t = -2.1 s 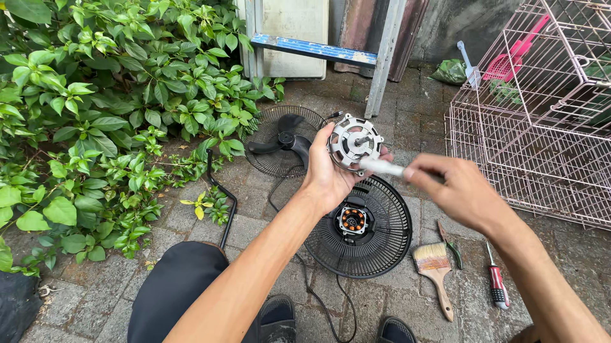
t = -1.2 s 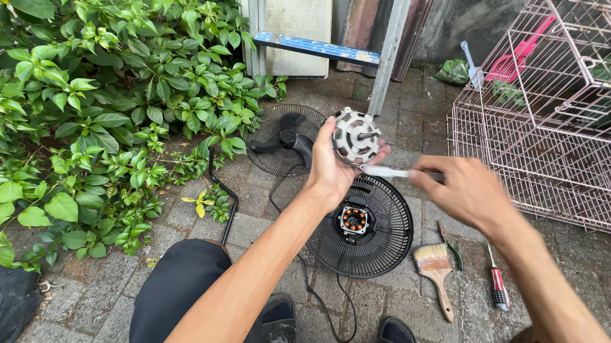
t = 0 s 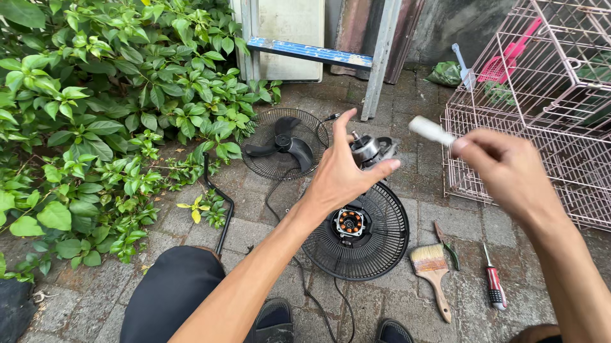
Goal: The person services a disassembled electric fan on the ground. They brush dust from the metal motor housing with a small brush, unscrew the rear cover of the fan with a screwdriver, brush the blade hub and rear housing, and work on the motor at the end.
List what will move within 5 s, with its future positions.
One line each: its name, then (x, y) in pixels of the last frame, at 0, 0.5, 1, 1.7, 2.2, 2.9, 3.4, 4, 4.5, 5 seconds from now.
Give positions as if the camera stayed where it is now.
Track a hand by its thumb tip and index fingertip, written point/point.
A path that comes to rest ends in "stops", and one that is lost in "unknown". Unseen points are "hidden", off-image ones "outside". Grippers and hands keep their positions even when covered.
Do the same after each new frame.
metal motor housing with shaft: (372, 151) (374, 155) (383, 156) (384, 159) (385, 162) (386, 163) (380, 150) (370, 141) (352, 151) (391, 154)
small white brush: (449, 140) (435, 157) (445, 136) (428, 157) (448, 148) (454, 146) (458, 140) (443, 162) (449, 142) (441, 107)
left hand: (396, 163)/(349, 109) (390, 180)/(364, 100) (393, 185)/(380, 123) (391, 184)/(377, 141) (387, 188)/(381, 149) (386, 189)/(383, 152) (388, 177)/(370, 136) (387, 171)/(358, 110) (347, 126)/(353, 137) (359, 118)/(398, 149)
right hand: (459, 148)/(455, 161) (448, 162)/(449, 168) (456, 144)/(451, 152) (448, 159)/(444, 167) (456, 154)/(456, 163) (461, 149)/(461, 157) (467, 148)/(467, 157) (457, 168)/(462, 182) (438, 165)/(448, 167) (409, 135)/(403, 143)

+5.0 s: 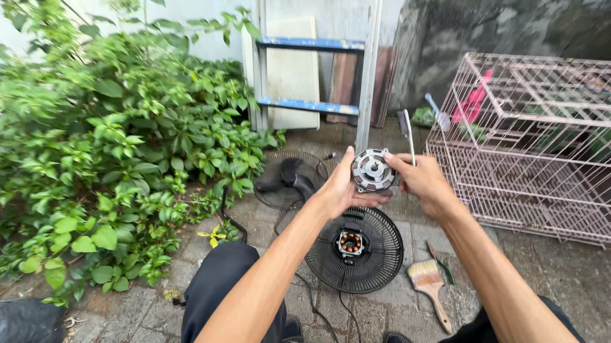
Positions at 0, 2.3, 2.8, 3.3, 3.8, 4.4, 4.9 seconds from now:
metal motor housing with shaft: (373, 171) (374, 191) (369, 190) (365, 185) stops
small white brush: (410, 136) hidden hidden (425, 180) (445, 195) (468, 241) (409, 297)
left hand: (349, 148)/(383, 171) (370, 205)/(370, 188) (370, 196)/(367, 194) (332, 193)/(324, 189) (333, 297)/(310, 294) (325, 297)/(316, 301) (329, 312)/(333, 322)

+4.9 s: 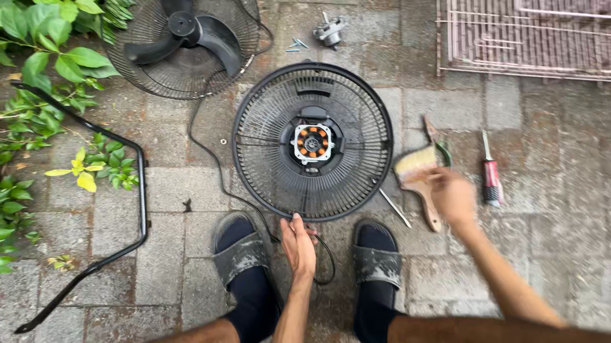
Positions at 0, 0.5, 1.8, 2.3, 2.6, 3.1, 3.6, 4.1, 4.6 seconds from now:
red-handled screwdriver: (491, 173) (491, 169) (345, 85) (343, 90) (344, 87) (344, 89) (339, 88) stops
left hand: (295, 215)/(300, 219) (274, 207)/(264, 205) (329, 145)/(309, 115) (331, 148)/(321, 112) (330, 148)/(321, 112) (331, 148)/(321, 113) (332, 148)/(322, 112) (322, 175)/(322, 113) (321, 174)/(321, 113)
right hand: (437, 182)/(434, 174) (479, 180)/(499, 174) (356, 80)/(374, 66) (354, 86)/(372, 72) (355, 85)/(374, 70) (357, 87)/(374, 72) (354, 89)/(362, 71) (344, 83)/(356, 74) (336, 79)/(336, 49)

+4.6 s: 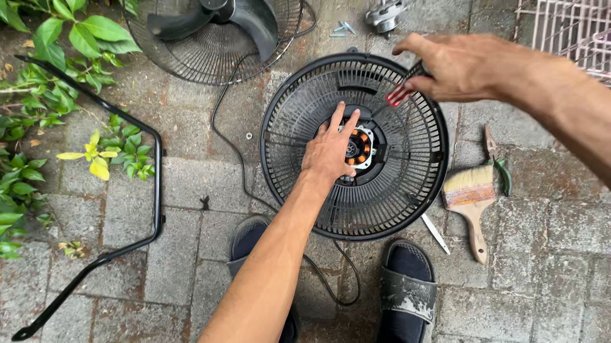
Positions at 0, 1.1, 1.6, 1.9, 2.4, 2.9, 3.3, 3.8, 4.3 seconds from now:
red-handled screwdriver: (402, 91) (395, 92) (399, 93) (400, 93) (393, 95) (398, 88) (396, 88) (389, 91) (398, 90)
right hand: (387, 77)/(390, 39) (394, 69)/(422, 51) (392, 86)/(407, 59) (397, 63)/(414, 47) (388, 73)/(418, 56) (385, 75)/(395, 30) (395, 72)/(416, 48) (376, 78)/(389, 33) (395, 77)/(412, 37)

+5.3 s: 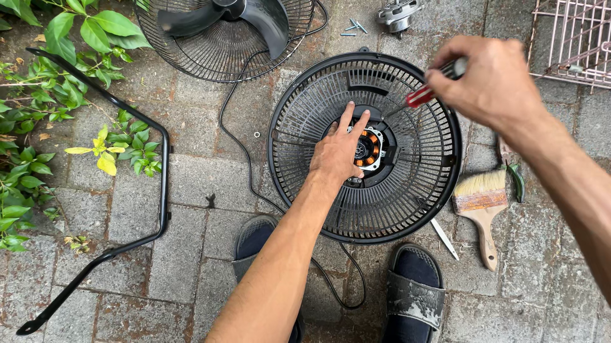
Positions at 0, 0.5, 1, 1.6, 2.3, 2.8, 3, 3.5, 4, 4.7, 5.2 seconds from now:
red-handled screwdriver: (423, 94) (376, 87) (370, 94) (366, 93) (358, 92) (356, 89) (360, 87) (358, 85) (357, 94) stops
left hand: (358, 181)/(369, 112) (370, 177)/(359, 117) (383, 173)/(366, 112) (388, 173)/(369, 111) (386, 174)/(368, 112) (384, 174)/(367, 111) stops
right hand: (443, 72)/(442, 69) (376, 88)/(387, 65) (370, 92)/(378, 68) (366, 91)/(371, 66) (350, 87)/(355, 65) (340, 72)/(342, 33) (355, 64)/(365, 37) (345, 85)/(332, 36) (349, 71)/(349, 42) (347, 89)/(344, 50) (343, 77)/(351, 43)

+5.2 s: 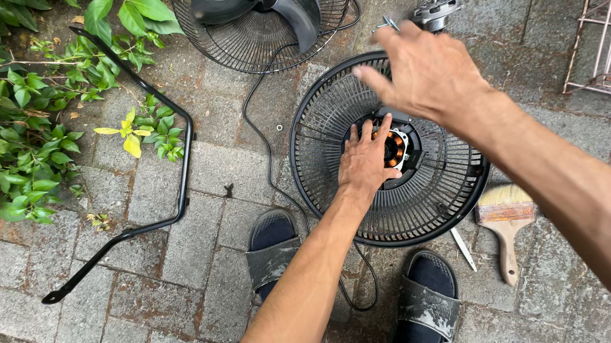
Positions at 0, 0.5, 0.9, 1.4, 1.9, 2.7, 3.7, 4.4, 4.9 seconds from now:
red-handled screwdriver: (384, 93) (387, 93) (388, 94) (389, 93) (388, 95) hidden (385, 93) (402, 80) (479, 56)
left hand: (398, 177)/(387, 114) (399, 178)/(388, 114) (399, 178)/(389, 114) (400, 179)/(389, 114) (400, 178)/(390, 114) (401, 179)/(391, 114) (401, 178)/(391, 113) (400, 179)/(390, 114) (386, 120)/(368, 99)
right hand: (372, 74)/(383, 40) (378, 66)/(403, 44) (374, 69)/(377, 40) (373, 75)/(385, 38) (384, 71)/(392, 38) (383, 89)/(377, 40) (377, 86)/(379, 33) (409, 66)/(410, 42) (509, 22)/(511, 14)

